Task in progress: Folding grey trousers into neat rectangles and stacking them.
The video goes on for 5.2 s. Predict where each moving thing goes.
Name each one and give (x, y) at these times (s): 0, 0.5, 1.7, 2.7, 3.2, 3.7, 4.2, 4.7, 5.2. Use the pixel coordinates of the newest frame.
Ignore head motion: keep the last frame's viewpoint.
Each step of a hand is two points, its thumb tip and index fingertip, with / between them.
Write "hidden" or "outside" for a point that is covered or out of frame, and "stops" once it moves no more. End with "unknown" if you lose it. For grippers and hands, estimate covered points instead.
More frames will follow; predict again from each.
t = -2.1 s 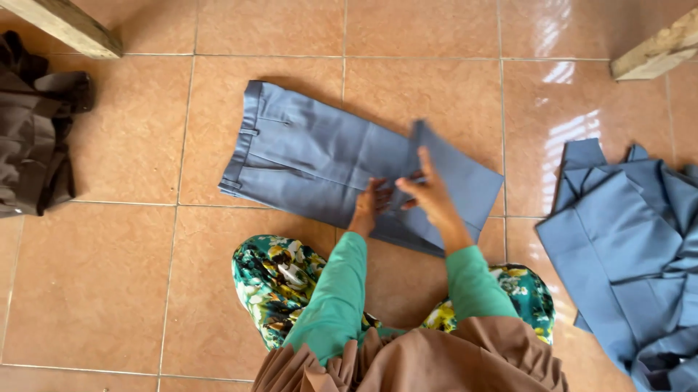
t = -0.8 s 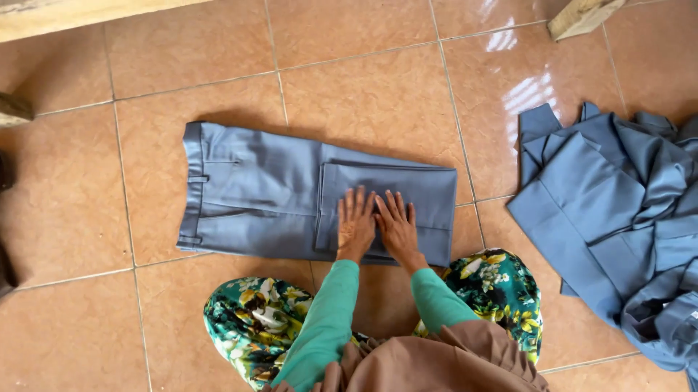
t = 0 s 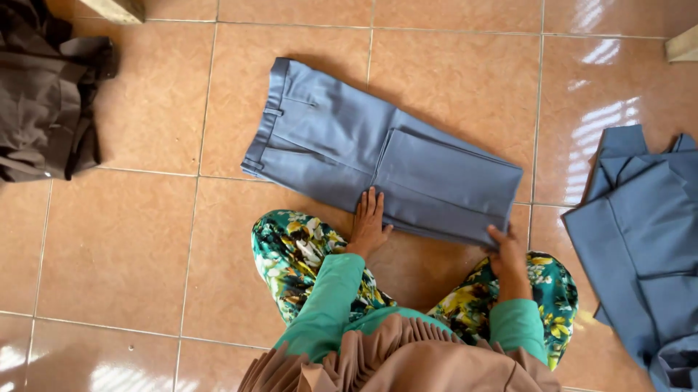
grey trousers: (376, 161) (443, 183) (423, 188) (423, 182) (425, 186) (423, 182) (429, 187) (414, 200) (391, 187)
left hand: (393, 226)/(382, 194) (449, 233)/(461, 217) (401, 220)/(400, 197) (391, 206)/(390, 185) (391, 205)/(391, 182) (392, 206)/(392, 184) (379, 209)/(351, 189) (385, 225)/(366, 220) (419, 181)/(396, 164)
right hand: (490, 226)/(506, 214) (512, 192)/(544, 166) (447, 215)/(453, 197) (444, 153)/(440, 137) (474, 130)/(492, 138) (459, 219)/(460, 199) (438, 253)/(456, 219) (435, 262)/(447, 223) (412, 245)/(421, 228)

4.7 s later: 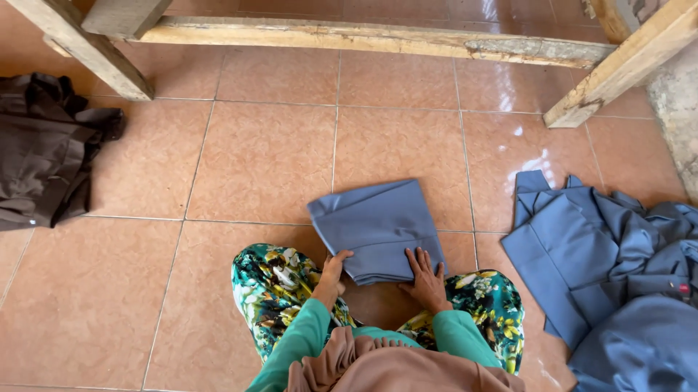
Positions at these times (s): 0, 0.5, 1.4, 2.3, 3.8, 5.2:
grey trousers: (377, 231) (356, 218) (378, 224) (378, 228) (337, 182) (177, 302)
left hand: (354, 251)/(338, 253) (375, 198)/(358, 192) (348, 253)/(329, 237) (360, 201)/(351, 184) (291, 205)/(291, 203) (196, 269)/(178, 260)
right hand: (400, 286)/(406, 249) (378, 271)/(387, 260) (420, 265)/(432, 254) (402, 212)/(410, 196) (367, 150)/(374, 148) (195, 265)/(182, 249)

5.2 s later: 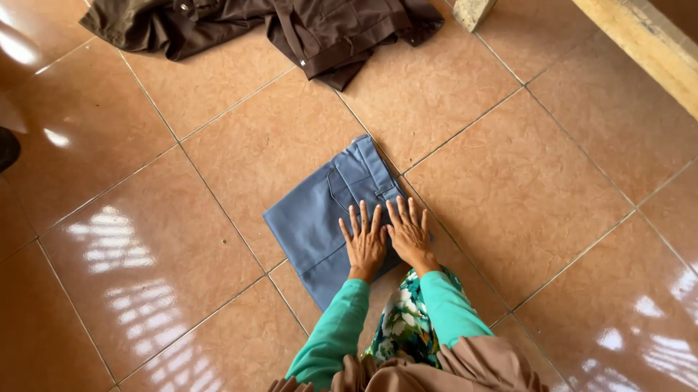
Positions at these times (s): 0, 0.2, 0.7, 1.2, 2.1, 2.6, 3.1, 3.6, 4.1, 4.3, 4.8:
grey trousers: (333, 223) (331, 220) (349, 214) stops
left hand: (383, 230)/(378, 208) (382, 230)/(378, 208) (414, 230)/(412, 207) (463, 248)/(463, 223) outside outside outside outside outside outside outside
right hand: (387, 227)/(388, 202) (387, 228)/(387, 205) (423, 230)/(433, 207) (474, 257)/(491, 236) outside outside outside outside outside outside outside

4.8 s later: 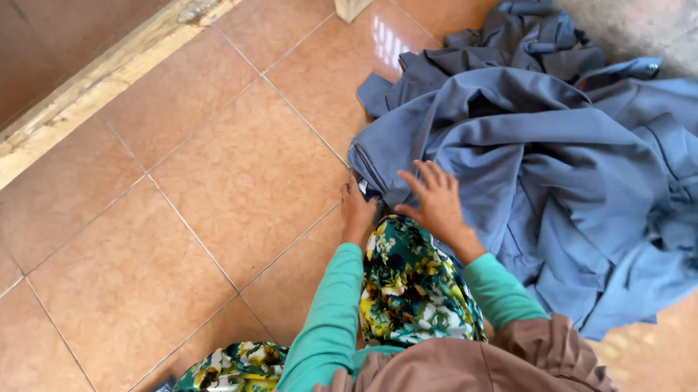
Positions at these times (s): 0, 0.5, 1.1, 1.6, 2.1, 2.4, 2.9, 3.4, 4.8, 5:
grey trousers: (513, 180) (516, 175) (496, 181) (493, 149) (450, 143) (437, 159) (449, 168) (433, 173) (289, 223) (275, 233)
left hand: (375, 198)/(352, 173) (360, 178)/(361, 171) (347, 221)/(352, 196) (361, 207)/(349, 191) (291, 167)/(294, 173) (282, 185)/(283, 195) (289, 208)/(289, 210) (286, 212)/(289, 213) (170, 316)/(186, 322) (207, 330)/(175, 331)
right hand: (401, 206)/(403, 171) (419, 112)/(414, 130) (474, 218)/(441, 200) (410, 84)/(414, 78) (346, 71)/(349, 61) (336, 77)/(334, 64) (337, 134)/(343, 121) (318, 123)/(323, 121) (290, 267)/(295, 269) (281, 273)/(286, 275)

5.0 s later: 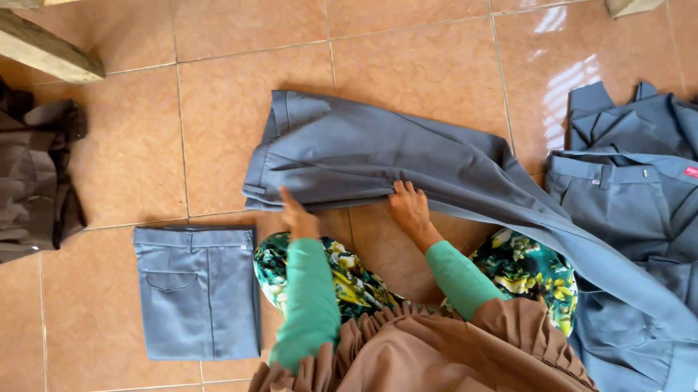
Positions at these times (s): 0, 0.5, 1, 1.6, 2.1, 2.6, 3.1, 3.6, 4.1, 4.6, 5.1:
grey trousers: (425, 161) (443, 172) (367, 166) (353, 168) (341, 151) (348, 160) (359, 168) (354, 172) (363, 168) (365, 165) (360, 163)
left hand: (303, 204)/(283, 187) (377, 173)/(381, 188) (267, 168)/(281, 175) (380, 180)/(369, 196) (328, 118)/(332, 128) (290, 170)/(294, 182) (360, 186)/(355, 192) (356, 125)/(361, 110) (345, 113)/(341, 114) (364, 135)/(361, 112) (378, 177)/(375, 162)
right hand: (395, 198)/(396, 203) (434, 208)/(434, 210) (433, 215)/(435, 218) (422, 212)/(428, 216) (494, 167)/(500, 171) (466, 206)/(457, 203) (488, 197)/(491, 184) (486, 184)/(496, 178) (502, 177)/(505, 178) (483, 186)/(508, 183) (488, 178)/(498, 168)

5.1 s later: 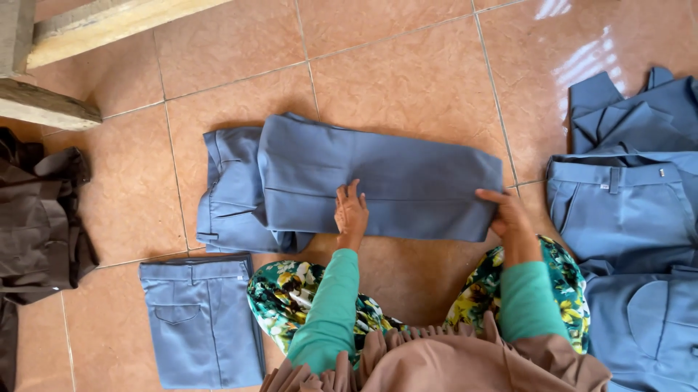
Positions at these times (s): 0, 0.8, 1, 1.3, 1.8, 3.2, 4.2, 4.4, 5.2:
grey trousers: (344, 185) (374, 192) (364, 192) (363, 191) (361, 196) (394, 198) (401, 202) (400, 199) (396, 196)
left hand: (364, 196)/(360, 181) (437, 186)/(441, 182) (363, 185)/(372, 190) (377, 202)/(365, 185) (365, 209)/(365, 195) (329, 212)/(319, 202) (350, 237)/(333, 212) (379, 229)/(369, 208) (372, 228)/(368, 207)
right hand: (474, 193)/(487, 179) (470, 174)/(484, 146) (395, 203)/(407, 173) (490, 189)/(500, 175) (490, 200)/(496, 185) (358, 224)/(371, 192) (461, 219)/(465, 198) (398, 232)/(399, 210) (409, 174)/(408, 153)

